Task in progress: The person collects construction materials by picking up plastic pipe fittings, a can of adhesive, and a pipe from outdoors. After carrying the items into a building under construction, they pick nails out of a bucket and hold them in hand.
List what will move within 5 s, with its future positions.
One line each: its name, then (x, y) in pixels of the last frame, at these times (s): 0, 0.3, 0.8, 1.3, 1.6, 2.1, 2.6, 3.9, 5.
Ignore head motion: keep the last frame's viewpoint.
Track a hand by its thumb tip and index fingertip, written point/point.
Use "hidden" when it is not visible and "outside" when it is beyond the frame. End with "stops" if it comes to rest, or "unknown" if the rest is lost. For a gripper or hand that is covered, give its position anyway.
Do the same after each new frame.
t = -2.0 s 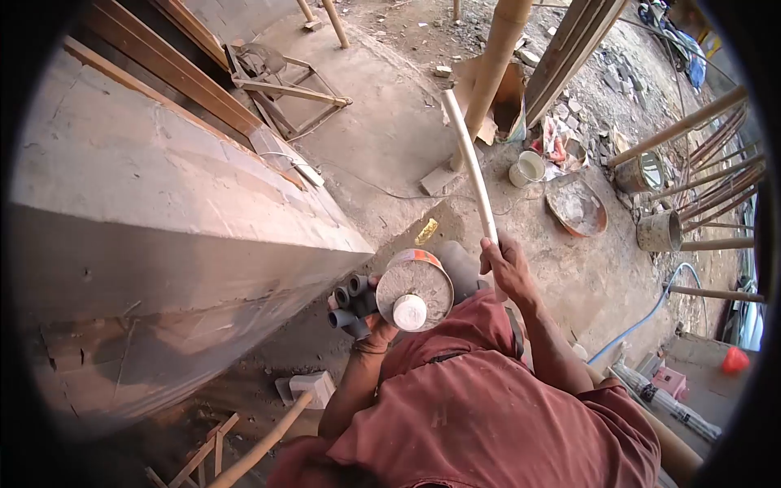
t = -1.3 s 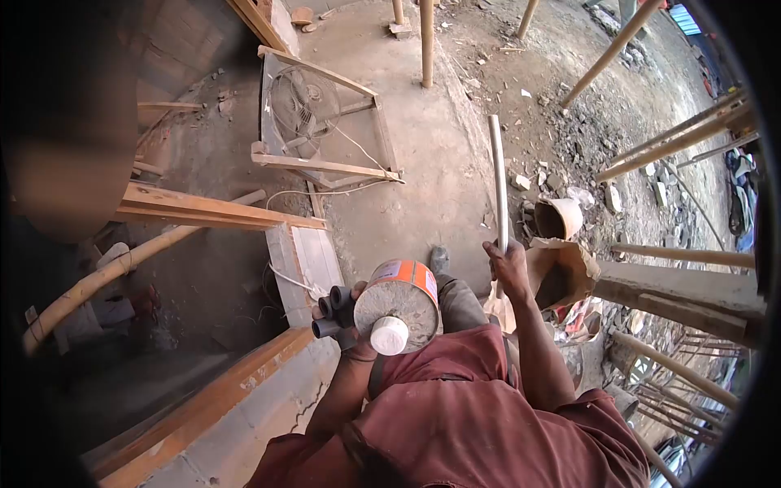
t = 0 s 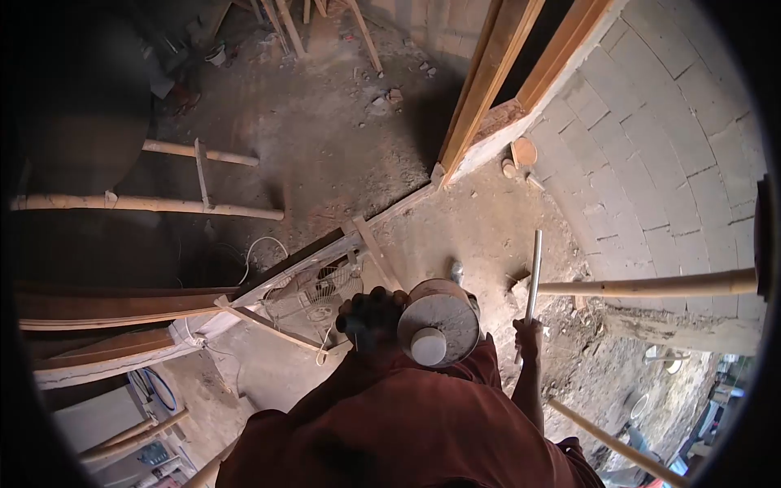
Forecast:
bunch of gray pipe fittings: (369, 317) (402, 236) (327, 147) (229, 76) (215, 56) (195, 31) (168, 33) (179, 8) (184, 0)
adhesive can with white cap: (438, 323) (462, 227) (371, 127) (269, 62) (247, 46) (217, 27) (188, 29) outside outside
short white plastic pipe: (535, 287) (531, 216) (414, 131) (333, 46) (298, 33) (252, 24) (226, 15) outside outside
left hand: (350, 307)/(381, 302) (377, 237)/(404, 220) (305, 158)/(318, 135) (215, 83)/(221, 69) (202, 63)/(212, 51) (190, 33)/(198, 26) (163, 37)/(169, 29) (174, 10)/(180, 7) (181, 0)/(185, 1)
right hand: (515, 322)/(518, 327) (539, 254)/(545, 257) (444, 146)/(453, 145) (344, 48)/(352, 48) (307, 29)/(312, 27) (263, 14)/(267, 13) (225, 8)/(229, 8) outside outside

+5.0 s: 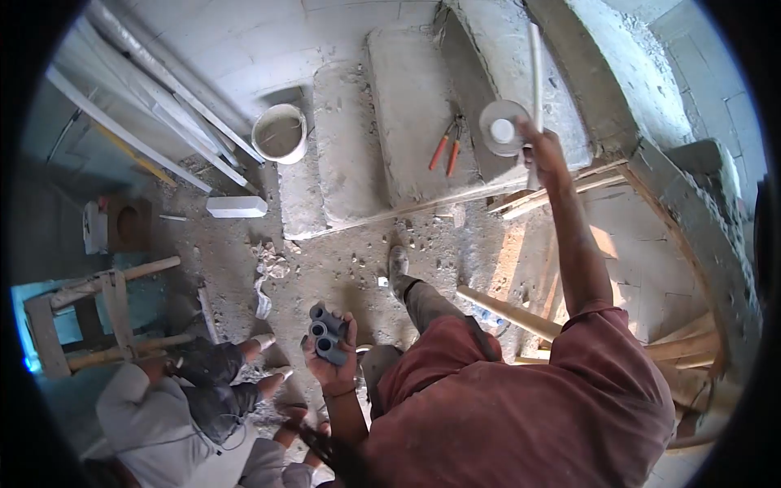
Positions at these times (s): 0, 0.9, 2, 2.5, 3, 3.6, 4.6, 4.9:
bunch of gray pipe fittings: (327, 334) (353, 119) (415, 119) hidden hidden hidden hidden hidden
adhesive can with white cap: (504, 128) (420, 149) (420, 149) (420, 149) hidden hidden hidden hidden
short white plastic pipe: (537, 100) (438, 113) (443, 127) (443, 127) hidden hidden hidden hidden
gray and teal power drill: (372, 372) (372, 372) (372, 372) (372, 372) (372, 372) (364, 363) (385, 323) (385, 323)
left hand: (308, 338)/(321, 308) (355, 105)/(363, 109) (402, 117)/(406, 109) (332, 234)/(335, 218) (384, 336)/(392, 329) (400, 325)/(399, 317) (392, 327)/(391, 318) (390, 326)/(388, 319)
right hand: (518, 121)/(516, 139) (439, 136)/(448, 138) (350, 333)/(349, 332) (314, 347)/(313, 344) (370, 368)/(368, 364) (377, 353)/(375, 354) (364, 361)/(368, 372) (363, 363)/(367, 367)

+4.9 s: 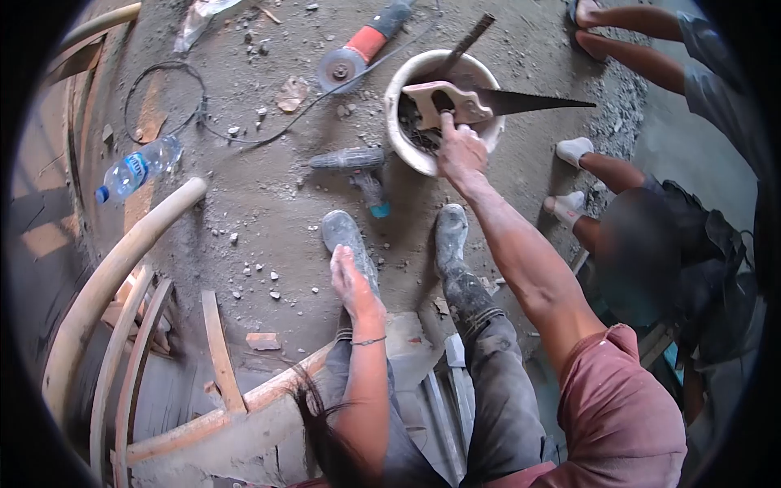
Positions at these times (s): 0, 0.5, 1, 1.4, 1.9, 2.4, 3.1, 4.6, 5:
hand saw with pale handle: (478, 102) (405, 101) (261, 139) (263, 131) stops
metal chisel: hidden hidden (450, 110) (450, 112) (458, 129) (398, 192) hidden hidden hidden
left hand: (342, 253)/(342, 248) (331, 256)/(335, 250) (316, 257)/(324, 252) (341, 249)/(342, 243) (353, 246)/(353, 241) (359, 245)/(360, 239) (361, 244)/(364, 238) (386, 223)/(392, 208) unknown
right hand: (451, 137)/(448, 116) (400, 178)/(385, 160) (280, 185)/(279, 180) (467, 114)/(463, 101) (481, 137)/(485, 138) (409, 209)/(414, 206) (433, 136)/(439, 136) (435, 124)/(439, 116) (450, 140)/(443, 144)

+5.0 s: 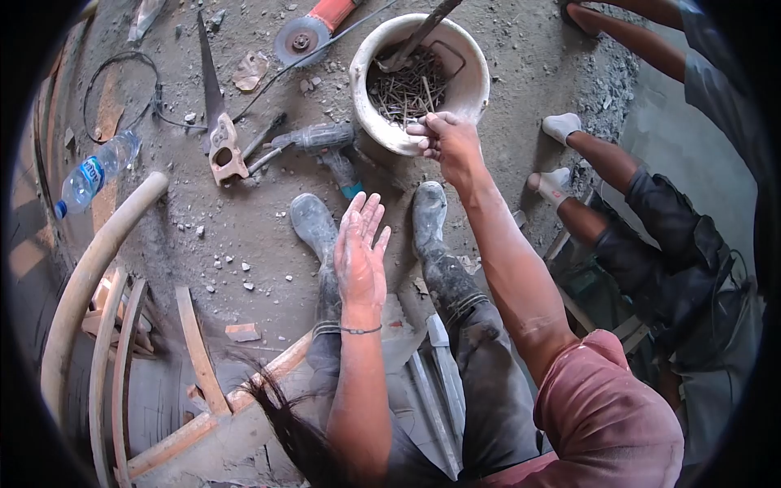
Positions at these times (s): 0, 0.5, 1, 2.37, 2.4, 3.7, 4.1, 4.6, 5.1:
handful of nails: (421, 123) (430, 120) (424, 132) (450, 130) (448, 133) (357, 237) (357, 237) (361, 232) (364, 230)
right hand: (430, 116)/(421, 120) (439, 122)/(421, 125) (426, 125)/(427, 119) (454, 118)/(453, 124) (453, 121)/(452, 127) (404, 140)/(391, 125) (437, 86)/(435, 85) (427, 122)/(426, 129) (420, 140)/(415, 140)

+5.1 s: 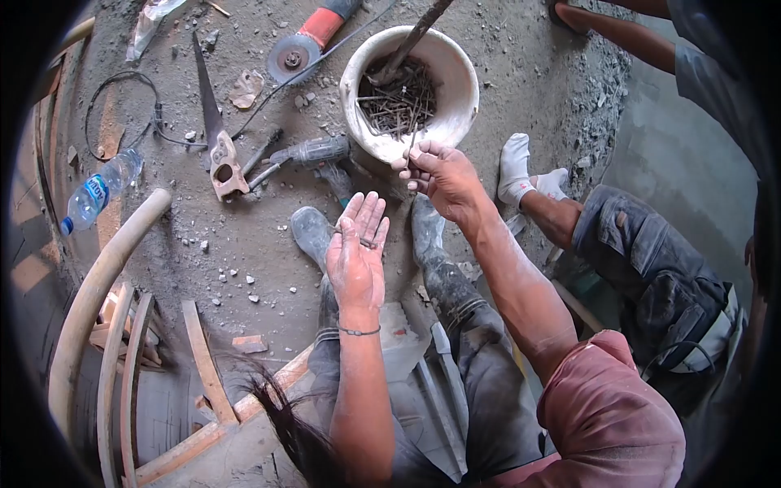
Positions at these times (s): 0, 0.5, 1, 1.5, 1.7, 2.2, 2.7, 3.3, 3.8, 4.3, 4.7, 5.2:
handful of nails: (360, 242) (359, 238) (352, 244) (352, 241) (358, 241) (369, 232) (361, 231) (371, 239) (380, 226) (361, 224) (361, 225) (357, 233)
left hand: (342, 218)/(360, 197) (340, 218)/(357, 198) (332, 221)/(353, 217) (333, 219)/(356, 213) (340, 219)/(362, 212) (377, 223)/(391, 221) (371, 220)/(385, 224) (361, 215)/(380, 217) (378, 216)/(397, 230) (360, 218)/(377, 225) (355, 215)/(371, 216) (337, 220)/(354, 217)
right hand: (411, 151)/(407, 151) (382, 194)/(382, 191) (420, 83)/(409, 78) (419, 101)/(418, 96) (430, 121)/(432, 119) (393, 201)/(387, 196) (414, 104)/(410, 104) (437, 103)/(433, 99) (409, 189)/(402, 184) (431, 94)/(433, 92) (434, 118)/(434, 119) (420, 182)/(421, 181)

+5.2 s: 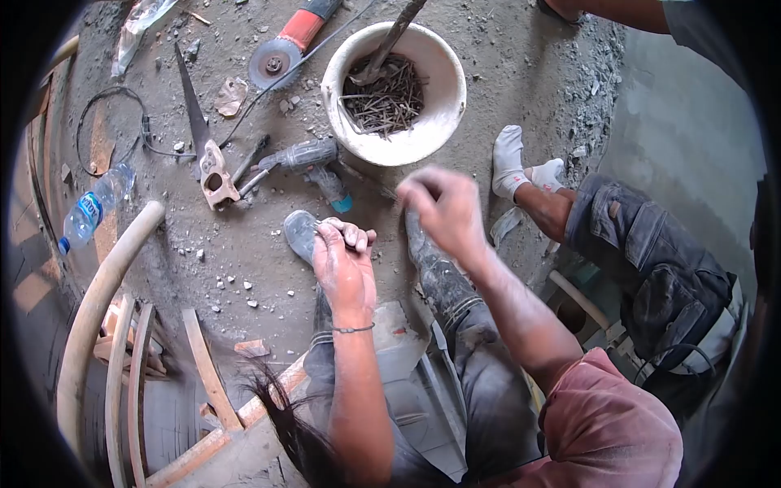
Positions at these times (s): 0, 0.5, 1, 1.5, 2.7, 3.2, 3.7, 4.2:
left hand: (323, 228)/(340, 224) (328, 226)/(340, 224) (339, 221)/(353, 215) (331, 224)/(346, 224) (319, 221)/(345, 220) (316, 221)/(335, 221) (313, 222)/(330, 225) (318, 219)/(336, 220)
right hand: (406, 186)/(407, 184) (417, 105)/(417, 102) (404, 167)/(398, 165) (439, 121)/(435, 118) (408, 109)/(408, 110) (362, 242)/(357, 233) (404, 64)/(399, 63) (399, 67)/(400, 59)

